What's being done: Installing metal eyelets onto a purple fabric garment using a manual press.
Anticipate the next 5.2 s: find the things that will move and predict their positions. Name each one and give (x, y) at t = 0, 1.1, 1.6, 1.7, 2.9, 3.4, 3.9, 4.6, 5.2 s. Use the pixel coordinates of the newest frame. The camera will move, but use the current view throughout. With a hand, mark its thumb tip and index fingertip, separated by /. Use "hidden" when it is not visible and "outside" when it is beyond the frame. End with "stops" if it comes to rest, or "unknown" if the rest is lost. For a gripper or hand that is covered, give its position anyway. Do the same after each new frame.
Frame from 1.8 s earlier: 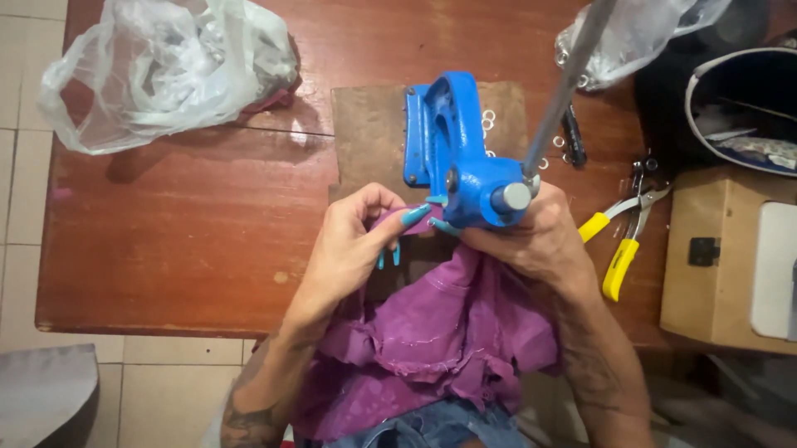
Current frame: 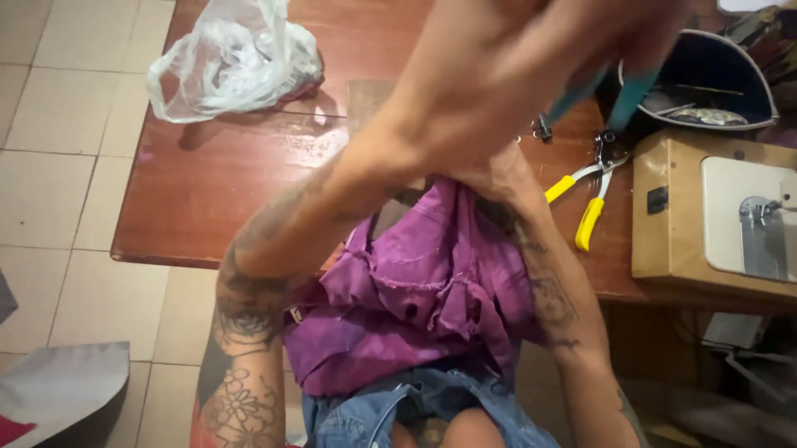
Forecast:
purple fabric garment: (408, 299) (415, 310) (418, 261) (418, 261) (418, 261) (418, 261) (418, 261) (423, 294) (415, 343)
metal lever of the blue press: hidden hidden (492, 143) (492, 157) (474, 281) (471, 197) (504, 11) (488, 50) (488, 50)
silver metal eyelet: hidden hidden hidden hidden hidden hidden hidden (436, 183) (449, 317)
right hand: (433, 164)/(440, 158) (439, 172)/(434, 146) (489, 121)/(490, 91) (471, 110)/(489, 35) (407, 77)/(423, 77) (410, 82)/(425, 79) (498, 143)/(493, 123) (462, 188)/(447, 187) (483, 322)/(476, 293)

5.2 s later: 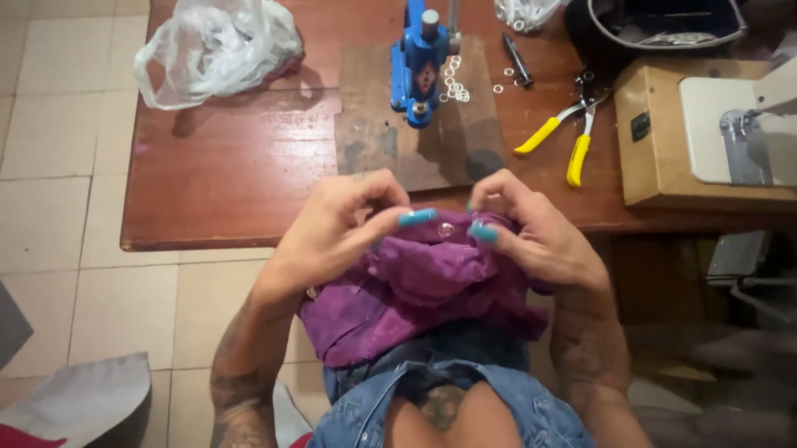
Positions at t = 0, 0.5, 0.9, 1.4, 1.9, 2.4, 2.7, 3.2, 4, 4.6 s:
purple fabric garment: (421, 284) (432, 280) (432, 253) (436, 265) (438, 262) (429, 254) (427, 258) stops
small clear bag of eyelets: (527, 11) (527, 11) (527, 11) (527, 11) (527, 11) outside outside outside outside outside
silver metal eyelet: (446, 229) (472, 217) (452, 170) (459, 173) hidden hidden hidden hidden hidden hidden
left hand: (415, 215)/(409, 221) (401, 225)/(399, 227) (391, 173)/(393, 184) (399, 167)/(394, 188) (405, 174)/(403, 187) (396, 177)/(395, 188) stops
right hand: (479, 233)/(469, 212) (511, 208)/(501, 210) (464, 166)/(457, 166) (466, 167)/(477, 184) (579, 56)/(587, 31) outside outside outside (534, 1)/outside outside

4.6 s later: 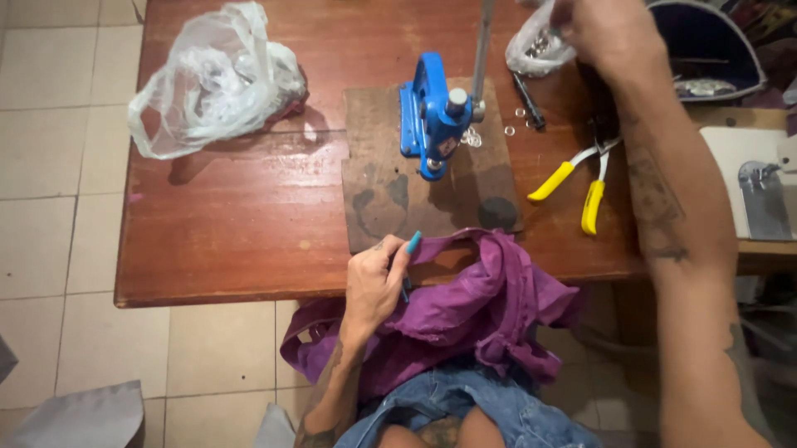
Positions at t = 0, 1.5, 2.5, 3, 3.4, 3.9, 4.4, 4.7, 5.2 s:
purple fabric garment: (438, 314) (442, 308) (433, 314) (437, 320) (451, 310) (445, 303) (442, 304) (435, 299) (436, 296)
left hand: (410, 245)/(410, 254) (412, 245)/(411, 254) (407, 245)/(406, 258) (409, 238)/(416, 257) (396, 198)/(399, 223) (398, 178)/(400, 200) (401, 166)/(400, 181) (395, 160)/(395, 174) (402, 160)/(402, 173)
right hand: (566, 35)/(561, 30) (470, 100)/(471, 107) (446, 172)/(445, 164) (462, 242)/(460, 211) (488, 201)/(483, 217) (459, 202)/(462, 208) (460, 163)/(459, 175) (454, 157)/(459, 173) (447, 159)/(454, 171)

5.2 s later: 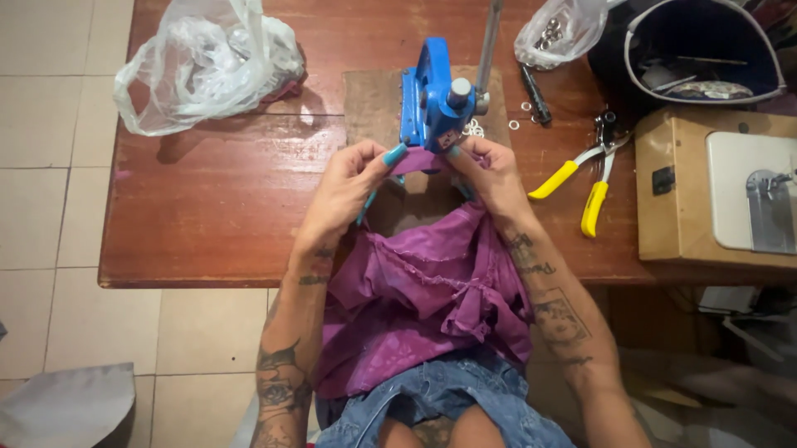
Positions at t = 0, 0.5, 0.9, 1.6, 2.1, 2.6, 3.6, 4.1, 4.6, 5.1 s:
purple fabric garment: (426, 292) (428, 292) (428, 298) (444, 290) (452, 287) (452, 288) (452, 287) (453, 288) (450, 292) (443, 292)
left hand: (398, 151)/(398, 163) (398, 153)/(398, 166) (442, 161)/(429, 107) (449, 158)/(434, 119) (451, 157)/(428, 116) (443, 156)/(427, 110) (446, 160)/(429, 117) (447, 159)/(436, 110) (443, 162)/(434, 112) (435, 165)/(431, 112)
right hand: (446, 152)/(452, 164) (445, 150)/(452, 161) (442, 150)/(450, 158) (448, 144)/(449, 156) (548, 108)/(552, 113) (488, 71)/(513, 79) (507, 85)/(517, 104) (494, 99)/(513, 108) (432, 151)/(447, 149) (437, 152)/(449, 154)

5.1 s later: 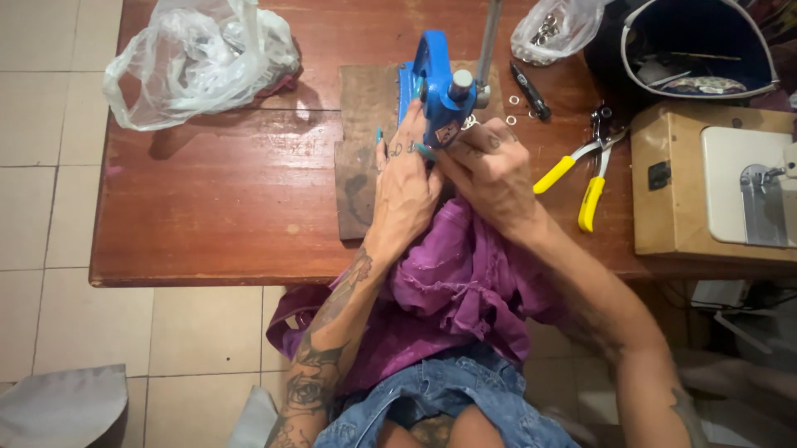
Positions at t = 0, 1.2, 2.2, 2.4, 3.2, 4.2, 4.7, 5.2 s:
purple fabric garment: (442, 289) (429, 284) (410, 259) (412, 259) (423, 261) (425, 261) (434, 313) (472, 378)
left hand: (434, 162)/(430, 108) (399, 179)/(408, 158) (407, 145)/(398, 136) (412, 145)/(402, 135) (416, 150)/(404, 133) (410, 144)/(396, 128) (385, 164)/(372, 146) unknown
right hand: (437, 148)/(449, 151) (431, 157)/(444, 153) (426, 148)/(457, 146) (435, 150)/(447, 148) (426, 152)/(436, 145) (425, 155)/(451, 159) (430, 161)/(459, 164) (432, 162)/(464, 159)

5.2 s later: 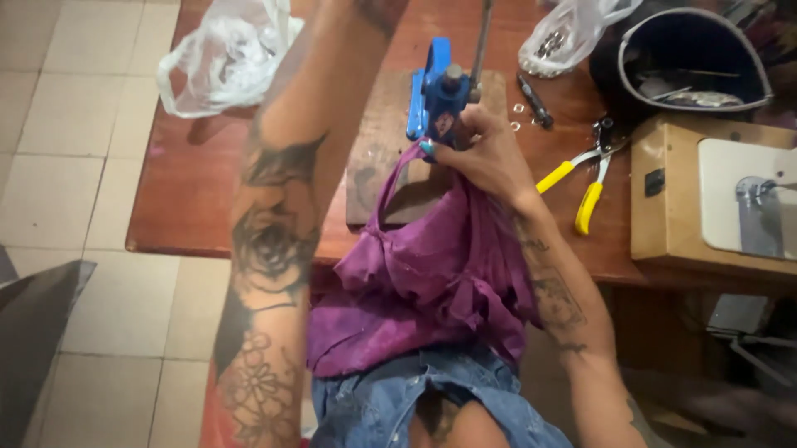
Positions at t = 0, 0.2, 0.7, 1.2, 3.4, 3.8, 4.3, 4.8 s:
purple fabric garment: (421, 286) (425, 291) (403, 294) (406, 328) (460, 287) (448, 301) (428, 292) (453, 286)
metal lever of the blue press: hidden hidden hidden (473, 127) outside (481, 47) stops
silver metal eyelet: hidden hidden hidden hidden hidden (445, 160) (477, 247) hidden
silver metal eyelet: hidden hidden hidden hidden (436, 139) (427, 152) (451, 240) (457, 237)
right hand: (428, 149)/(457, 148) (425, 153)/(451, 151) (448, 162)/(450, 138) (486, 119)/(494, 77) (457, 155)/(450, 148) (457, 157)/(443, 152) (488, 230)/(487, 258) (464, 243)/(464, 251)

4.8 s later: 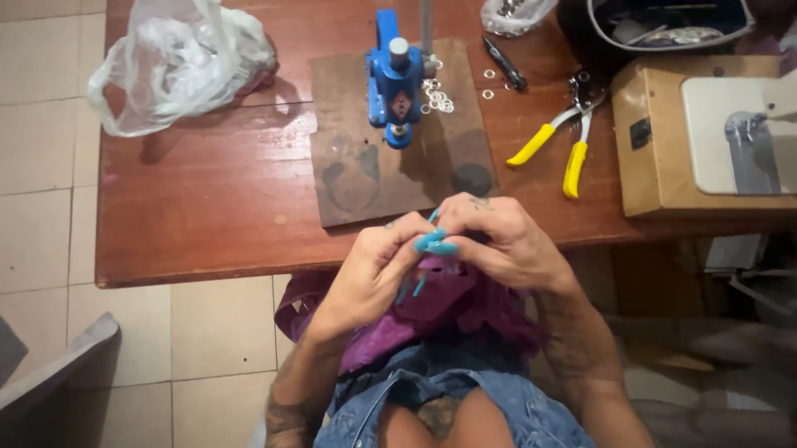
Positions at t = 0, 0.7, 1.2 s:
purple fabric garment: (423, 311) (424, 307) (407, 310)
left hand: (429, 241)/(447, 254) (422, 217)/(433, 246) (419, 226)/(434, 252)
right hand: (438, 245)/(441, 251) (452, 235)/(444, 248) (454, 206)/(441, 246)

